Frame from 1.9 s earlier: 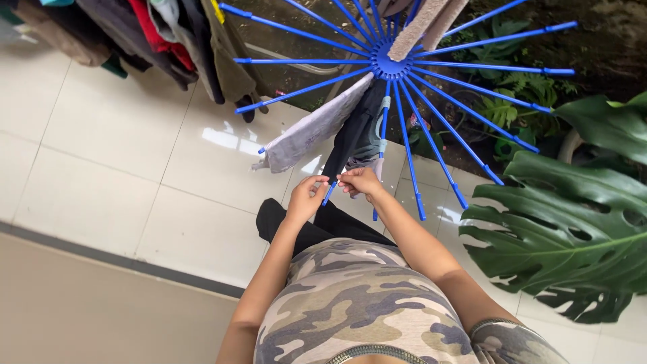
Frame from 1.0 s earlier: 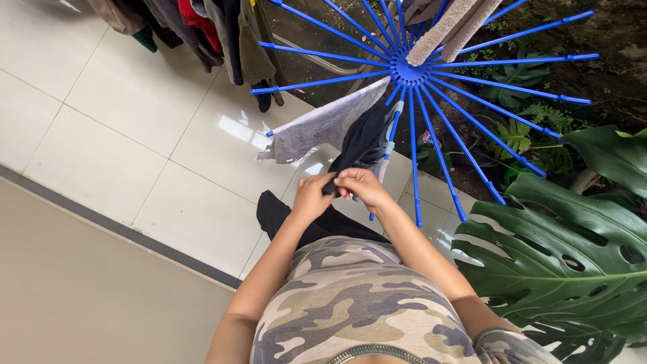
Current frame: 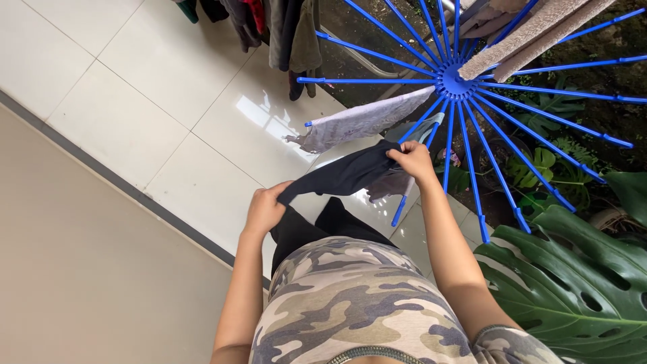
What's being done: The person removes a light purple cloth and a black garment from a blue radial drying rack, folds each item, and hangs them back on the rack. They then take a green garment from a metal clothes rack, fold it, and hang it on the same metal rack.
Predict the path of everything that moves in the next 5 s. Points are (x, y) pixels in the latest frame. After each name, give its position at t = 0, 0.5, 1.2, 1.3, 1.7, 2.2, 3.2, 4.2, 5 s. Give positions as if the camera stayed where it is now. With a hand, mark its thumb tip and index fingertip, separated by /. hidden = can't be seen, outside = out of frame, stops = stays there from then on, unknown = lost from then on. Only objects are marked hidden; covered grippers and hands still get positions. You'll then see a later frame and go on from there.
black shorts: (342, 174) (279, 162) (272, 136) (271, 135) (274, 124) (271, 128) (273, 136) (280, 128) (295, 138)
left hand: (283, 198)/(296, 182) (230, 169)/(226, 155) (252, 137)/(266, 129) (248, 134)/(259, 128) (229, 124)/(239, 116) (246, 106)/(239, 120) (242, 104)/(239, 109) (230, 106)/(215, 98) (262, 122)/(249, 103)
right hand: (389, 154)/(394, 157) (313, 161)/(312, 149) (291, 158)/(297, 152) (293, 156)/(300, 149) (308, 136)/(312, 126) (308, 138)/(311, 130) (311, 147)/(322, 138) (337, 139)/(342, 122) (338, 147)/(341, 131)

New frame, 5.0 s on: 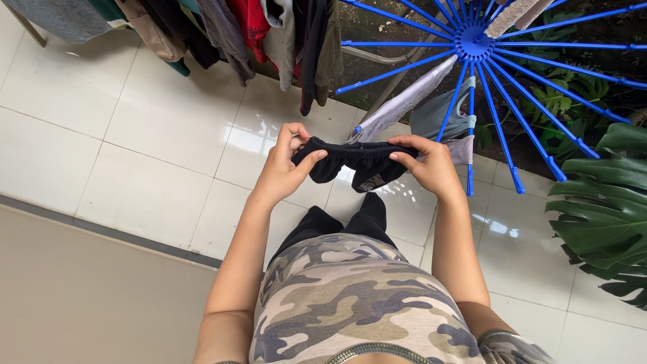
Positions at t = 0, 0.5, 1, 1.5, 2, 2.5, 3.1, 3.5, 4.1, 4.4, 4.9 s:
black shorts: (354, 160) (355, 158) (354, 158) (354, 160) (354, 159) (353, 161) (352, 162) (353, 162) (341, 179) (358, 179) (391, 180)
left hand: (320, 156)/(303, 142) (315, 151)/(304, 139) (312, 150)/(304, 137) (317, 151)/(309, 136) (316, 152)/(307, 138) (316, 154)/(306, 139) (316, 157)/(306, 143) (318, 158)/(308, 144) (345, 177)/(339, 159) (361, 178)/(356, 159) (400, 185)/(396, 161)
right hand: (391, 155)/(390, 139) (392, 154)/(391, 138) (392, 154)/(391, 138) (390, 158)/(388, 142) (390, 157)/(388, 142) (389, 160)/(386, 143) (388, 161)/(386, 145) (389, 161)/(386, 146) (355, 175)/(351, 168) (368, 175)/(368, 168) (404, 179)/(405, 174)

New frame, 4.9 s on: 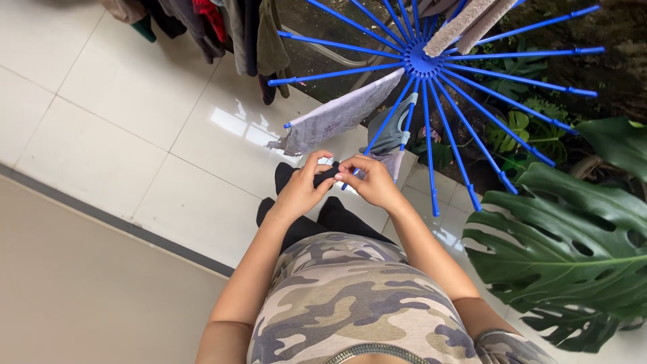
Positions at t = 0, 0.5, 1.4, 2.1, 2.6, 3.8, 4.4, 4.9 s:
black shorts: (323, 177) (336, 210) (346, 217) (301, 226) (276, 245) (388, 228) (404, 175) (404, 187)
left hand: (331, 182)/(330, 158) (299, 207)/(296, 199) (308, 194)/(312, 205) (259, 229)/(260, 226) (232, 244)/(237, 243) (345, 237)/(344, 235) (356, 222)/(351, 215) (356, 212)/(357, 206)
right hand: (337, 177)/(339, 172) (360, 165)/(360, 163) (367, 170)/(364, 167) (364, 164)/(363, 165) (350, 188)/(354, 186) (396, 157)/(407, 154) (431, 117)/(435, 114) (395, 201)/(397, 196)

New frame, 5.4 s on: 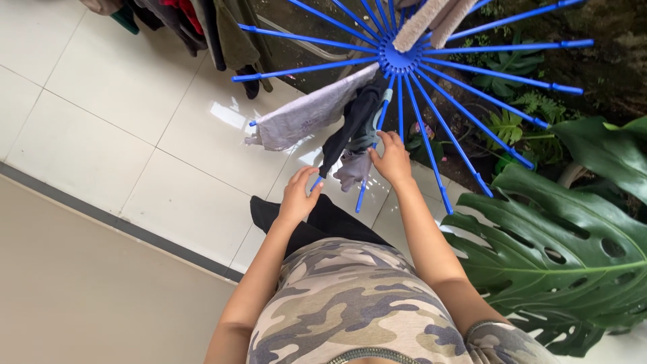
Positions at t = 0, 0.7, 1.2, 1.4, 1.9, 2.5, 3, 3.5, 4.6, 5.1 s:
olive green garment: (235, 38) (235, 38) (235, 38) (235, 38) (235, 38) (235, 38) (337, 49) (356, 116) (321, 194) (289, 142)
thin wire hanger: hidden hidden outside outside outside outside outside (413, 66) (363, 210) (440, 175)
left hand: (322, 184)/(317, 169) (249, 209)/(221, 196) (213, 228)/(196, 220) (205, 220)/(191, 214) (219, 159)/(213, 150) (267, 62)/(284, 50) (263, 60)/(283, 45) (273, 61)/(285, 48) (313, 119)/(321, 128) (298, 116)/(300, 121)
right hand: (369, 151)/(376, 133) (331, 161)/(349, 124) (267, 137)/(282, 96) (278, 102)/(291, 64) (300, 73)/(307, 65) (254, 99)/(255, 79) (382, 45)/(384, 36) (415, 132)/(416, 126) (409, 249)/(375, 239) (464, 205)/(436, 184)

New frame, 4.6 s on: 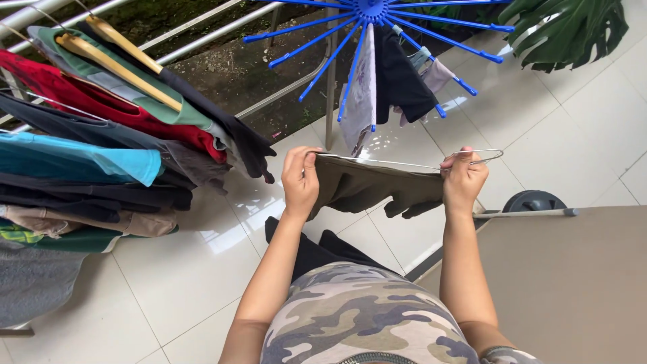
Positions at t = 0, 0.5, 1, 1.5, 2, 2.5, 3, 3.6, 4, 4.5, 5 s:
olive green garment: (372, 187) (300, 186) (239, 213) (248, 175) (272, 164) (325, 190) (355, 218) (368, 237) (377, 225) (389, 237) (362, 249)
thin wire hanger: (409, 162) (424, 78) (254, 59) (231, 46) (271, 157) stops
left hand: (309, 153)/(320, 151) (297, 163)/(301, 163) (282, 156)/(288, 157) (275, 153)/(280, 152) (304, 149)/(308, 152) (332, 161)/(335, 168) (323, 186)/(307, 173) (359, 215)/(359, 215) (310, 198)/(319, 198) (358, 194)/(363, 197) (360, 204)/(355, 204)
right hand: (471, 145)/(441, 168) (468, 73)/(433, 86) (269, 34)/outside (252, 24)/outside (311, 156)/(304, 146) (336, 191)/(331, 182) (373, 192)/(368, 190) (373, 198)/(369, 196) (411, 181)/(406, 182) (390, 199)/(391, 188) (357, 211)/(358, 216)

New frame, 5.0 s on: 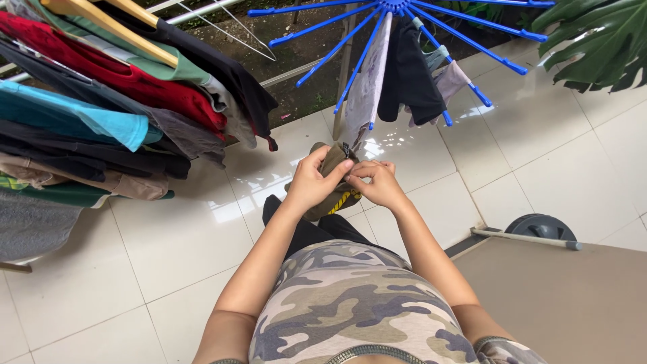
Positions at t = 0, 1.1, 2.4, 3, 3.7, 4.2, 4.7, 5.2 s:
olive green garment: (332, 187) (356, 163) (340, 154) (326, 164) (357, 150) (371, 166) (384, 151) (385, 158)
left hand: (347, 163)/(343, 163) (333, 195)/(332, 182) (321, 134)/(324, 133) (337, 161)/(316, 133) (293, 183)/(295, 180) (340, 174)/(339, 163) (328, 178)/(329, 176) (363, 172)/(360, 158)
right hand: (346, 177)/(347, 182) (392, 141)/(387, 153) (369, 182)/(371, 178) (345, 157)/(346, 157) (431, 122)/(427, 124) (403, 137)/(402, 138) (487, 120)/(480, 124) (423, 127)/(419, 130)

